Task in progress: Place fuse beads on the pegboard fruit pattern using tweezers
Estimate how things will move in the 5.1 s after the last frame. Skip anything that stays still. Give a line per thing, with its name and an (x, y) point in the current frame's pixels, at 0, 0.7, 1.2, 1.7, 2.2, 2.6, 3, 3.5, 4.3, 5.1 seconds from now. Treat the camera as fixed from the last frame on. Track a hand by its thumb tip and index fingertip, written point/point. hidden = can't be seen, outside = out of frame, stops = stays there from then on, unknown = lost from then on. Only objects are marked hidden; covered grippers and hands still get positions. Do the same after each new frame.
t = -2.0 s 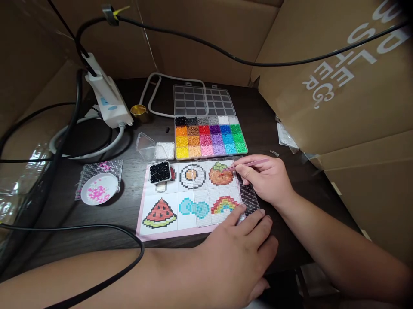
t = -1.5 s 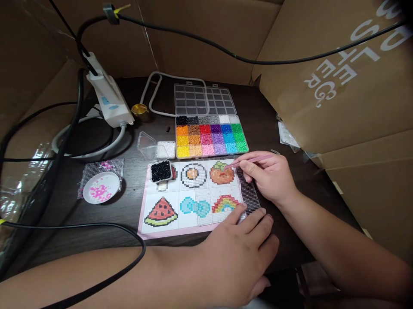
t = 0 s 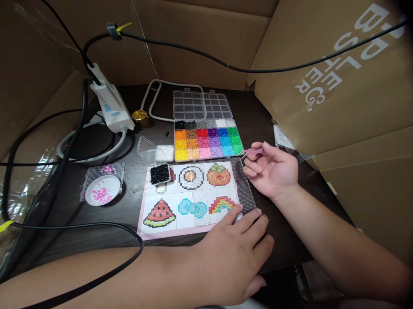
pink tweezers: (253, 152) (254, 152) (254, 153) (274, 142) (260, 131) (260, 132) (263, 130) (263, 98) (218, 132) (218, 133)
left hand: (273, 285)/(273, 240) (272, 282)/(271, 238) (273, 284)/(272, 238) (271, 284)/(270, 237) (271, 276)/(268, 235) (273, 278)/(268, 233) (273, 279)/(266, 231) (270, 271)/(264, 232) (263, 247)/(266, 232) (263, 249)/(264, 233)
right hand: (262, 142)/(256, 146) (263, 143)/(257, 146) (262, 143)/(257, 147) (278, 133)/(266, 133) (252, 143)/(245, 133) (253, 143)/(246, 135) (258, 141)/(254, 130) (274, 88)/(260, 82) (214, 130)/(208, 130) (214, 131)/(210, 133)

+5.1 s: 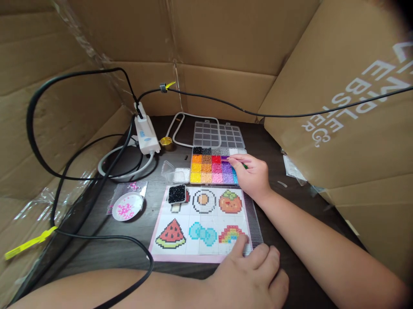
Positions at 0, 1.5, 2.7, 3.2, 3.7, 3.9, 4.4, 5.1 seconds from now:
pink tweezers: (235, 160) (255, 174) (253, 197) stops
left hand: (283, 292)/(282, 272) outside/(286, 273) outside/(287, 274) stops
right hand: (231, 159)/(227, 160) (253, 171)/(247, 171) (244, 194)/(241, 196) stops

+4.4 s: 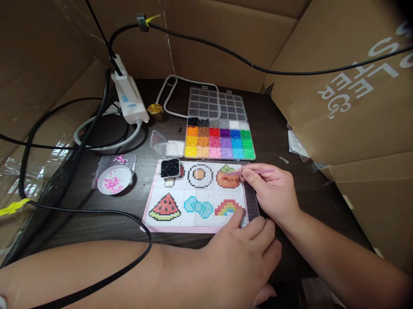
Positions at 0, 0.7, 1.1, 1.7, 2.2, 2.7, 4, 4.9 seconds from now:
pink tweezers: (250, 172) (249, 172) (250, 171) (252, 169) (254, 128) (227, 133) (225, 131) (240, 129)
right hand: (242, 168)/(239, 170) (242, 169)/(239, 172) (245, 168)/(241, 170) (246, 165)/(242, 165) (252, 122)/(245, 125) (225, 126)/(224, 128) (219, 127)/(218, 128) (233, 122)/(229, 125)

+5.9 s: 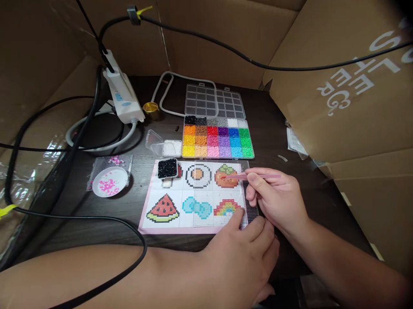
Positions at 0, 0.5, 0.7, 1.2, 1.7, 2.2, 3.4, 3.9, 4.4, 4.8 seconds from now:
pink tweezers: (254, 176) (249, 175) (246, 177) (245, 176) (246, 176) (246, 176) (248, 175) (247, 176) (253, 171) (259, 159)
right hand: (248, 173)/(243, 175) (243, 172)/(239, 174) (237, 175)/(232, 176) (236, 175)/(232, 176) (237, 174)/(233, 175) (239, 173)/(235, 175) (241, 173)/(237, 174) (240, 173)/(237, 175) (248, 167)/(245, 168) (269, 147)/(260, 153)

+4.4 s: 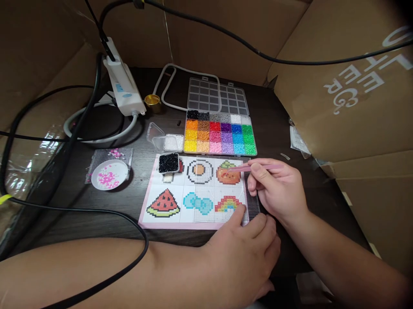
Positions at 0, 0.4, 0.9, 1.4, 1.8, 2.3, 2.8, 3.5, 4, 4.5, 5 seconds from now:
pink tweezers: (256, 167) (262, 155) (270, 149) (263, 124) (240, 129) (235, 126) (232, 127) (233, 126) (257, 129) (268, 170) (262, 163)
right hand: (252, 163)/(248, 164) (274, 144)/(264, 150) (282, 139)/(274, 143) (262, 115)/(251, 124) (237, 124)/(233, 125) (228, 122)/(225, 122) (225, 124)/(222, 125) (227, 122)/(224, 124) (253, 119)/(245, 121) (264, 165)/(258, 164) (257, 157)/(251, 159)

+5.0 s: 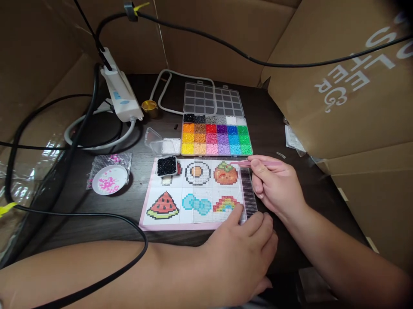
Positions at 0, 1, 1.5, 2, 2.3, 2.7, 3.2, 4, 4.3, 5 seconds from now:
pink tweezers: (257, 163) (255, 164) (249, 161) (247, 164) (247, 164) (246, 163) (248, 164) (249, 165) (246, 172) (246, 172)
right hand: (252, 158)/(246, 159) (249, 160)/(245, 161) (242, 159)/(237, 160) (240, 160)/(236, 161) (240, 160)/(235, 162) (240, 161)/(236, 163) (240, 159)/(237, 162) (242, 162)/(238, 163) (239, 171)/(234, 173) (237, 171)/(231, 172)

